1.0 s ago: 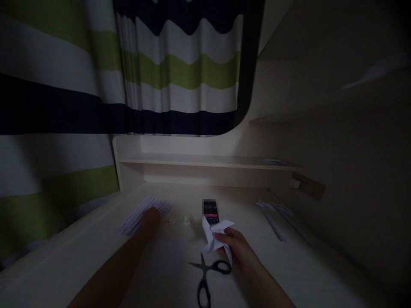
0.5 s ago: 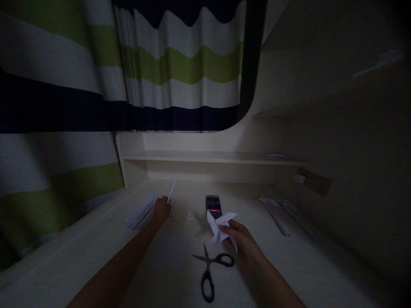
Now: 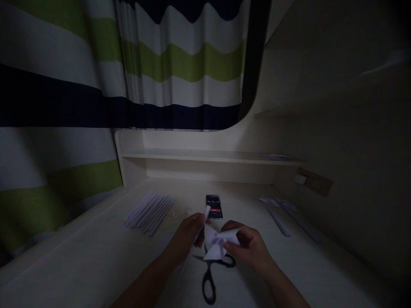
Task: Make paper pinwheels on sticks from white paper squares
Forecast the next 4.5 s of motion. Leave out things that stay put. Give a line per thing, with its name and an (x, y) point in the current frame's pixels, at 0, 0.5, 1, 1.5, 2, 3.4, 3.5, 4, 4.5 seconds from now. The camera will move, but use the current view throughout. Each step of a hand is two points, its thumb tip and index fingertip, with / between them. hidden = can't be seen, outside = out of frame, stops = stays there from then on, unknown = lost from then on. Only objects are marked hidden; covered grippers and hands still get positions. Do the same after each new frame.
white paper pinwheel head: (217, 240) (214, 247) (213, 250) (213, 250) (212, 249) (220, 247) (220, 249) (220, 252) (218, 251)
white rolled paper stick: (196, 237) (201, 247) hidden hidden hidden (211, 237) (211, 238) (207, 244) (209, 240)
left hand: (203, 215)/(210, 224) (211, 232)/(212, 231) (212, 236)/(211, 236) (211, 240)/(210, 238) (211, 239)/(210, 238) (210, 240)/(208, 239) (211, 241)/(209, 241) (207, 245)/(210, 246) (210, 245)/(206, 245)
right hand: (224, 245)/(223, 238) (220, 253)/(217, 242) (219, 255)/(215, 243) (219, 256)/(215, 245) (219, 256)/(216, 244) (226, 246)/(224, 250) (226, 247)/(223, 250) (226, 254)/(218, 253) (225, 251)/(219, 251)

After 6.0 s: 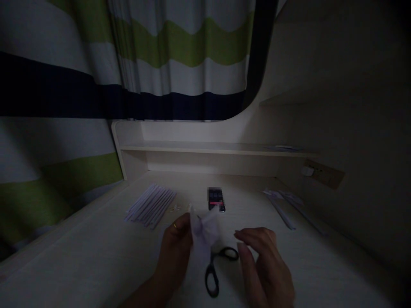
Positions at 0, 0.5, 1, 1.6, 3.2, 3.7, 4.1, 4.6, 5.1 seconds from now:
white paper pinwheel head: (203, 231) (171, 207) (195, 193) (199, 187) (256, 186) (260, 189) (264, 190) (267, 190) (264, 194)
white rolled paper stick: (192, 242) (178, 243) (193, 247) (203, 234) (272, 205) (276, 204) (279, 205) (283, 206) (283, 215)
right hand: (240, 245)/(234, 238) (196, 257)/(194, 261) (205, 241)/(203, 246) (209, 238)/(208, 240) (269, 216)/(271, 213) (268, 213)/(270, 210) (273, 213)/(276, 211) (280, 217)/(282, 217) (271, 215)/(274, 214)

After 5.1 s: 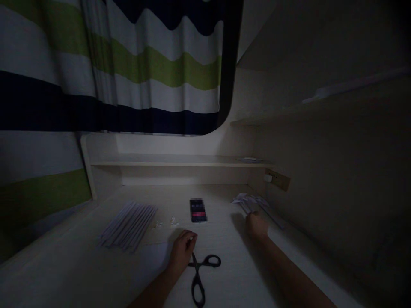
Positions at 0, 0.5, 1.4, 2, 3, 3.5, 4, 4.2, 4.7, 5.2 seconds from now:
white paper square: (153, 258) (153, 258) (153, 258) (153, 258) (160, 273) (163, 271) (162, 272) (162, 273) (164, 269) (164, 269)
left hand: (196, 237)/(199, 239) (178, 230)/(181, 230) (164, 248)/(162, 241) (165, 251)/(164, 243) (173, 264)/(170, 251) (170, 278)/(174, 258) unknown
right hand: (247, 219)/(249, 218) (209, 237)/(212, 248) (196, 278)/(193, 269) (204, 264)/(203, 263) (204, 259)/(205, 259) stops

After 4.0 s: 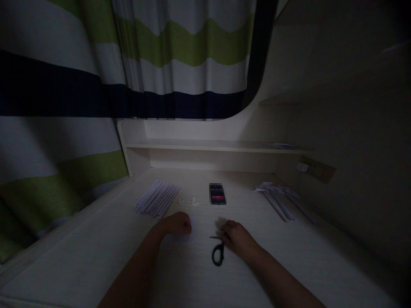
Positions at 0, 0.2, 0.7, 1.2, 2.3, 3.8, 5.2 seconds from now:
white paper square: (182, 233) (181, 234) (183, 232) (183, 232) (180, 226) (217, 208) (217, 206)
right hand: (220, 233)/(222, 236) (220, 233)/(222, 235) (220, 233)/(222, 236) (221, 234)/(222, 236) (209, 239)/(209, 244) (221, 216)/(221, 228) (237, 217)/(238, 226)

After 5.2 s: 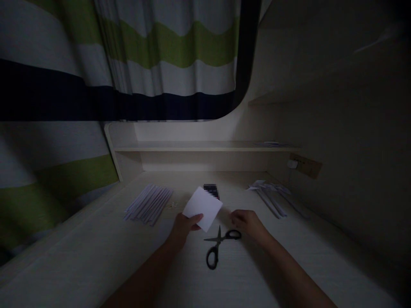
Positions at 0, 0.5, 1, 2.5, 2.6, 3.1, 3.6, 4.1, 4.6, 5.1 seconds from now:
black-handled scissors: (218, 243) (219, 242) (220, 228) (218, 226) stops
white paper square: (202, 209) (199, 207) (187, 201) (185, 195) (186, 195) (189, 196) stops
left hand: (203, 216)/(202, 212) (200, 213)/(198, 211) (191, 206)/(191, 208) (193, 207)/(192, 205) (193, 207)/(192, 205) (196, 208)/(196, 209) stops
right hand: (230, 218)/(231, 227) (232, 237)/(231, 239) (236, 225)/(230, 222) (216, 234)/(212, 231) (214, 236)/(211, 232) stops

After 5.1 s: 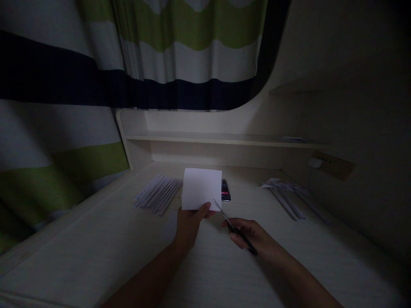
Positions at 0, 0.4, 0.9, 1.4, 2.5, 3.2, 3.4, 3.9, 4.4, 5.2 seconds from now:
black-handled scissors: (231, 225) (230, 224) (230, 224) (230, 224) (230, 225) (229, 226) (230, 231) (256, 206) (259, 207) (242, 213)
white paper square: (202, 189) (203, 189) (205, 191) (207, 192) (208, 196) (207, 196) (203, 194) (227, 225) (228, 207) (206, 192)
left hand: (210, 203)/(208, 203) (210, 204)/(208, 202) (212, 205)/(210, 205) (214, 207)/(212, 208) (208, 202)/(207, 204) (207, 202)/(206, 200) (204, 199)/(202, 199) (220, 225)/(223, 225) (204, 197)/(216, 205) (211, 204)/(213, 207)
right hand: (228, 236)/(223, 231) (228, 239)/(224, 232) (227, 239)/(223, 231) (227, 239)/(222, 231) (225, 240)/(223, 233) (224, 239)/(221, 231) (223, 240)/(222, 234) (249, 207)/(246, 203) (247, 209)/(250, 202) (233, 219)/(232, 211)

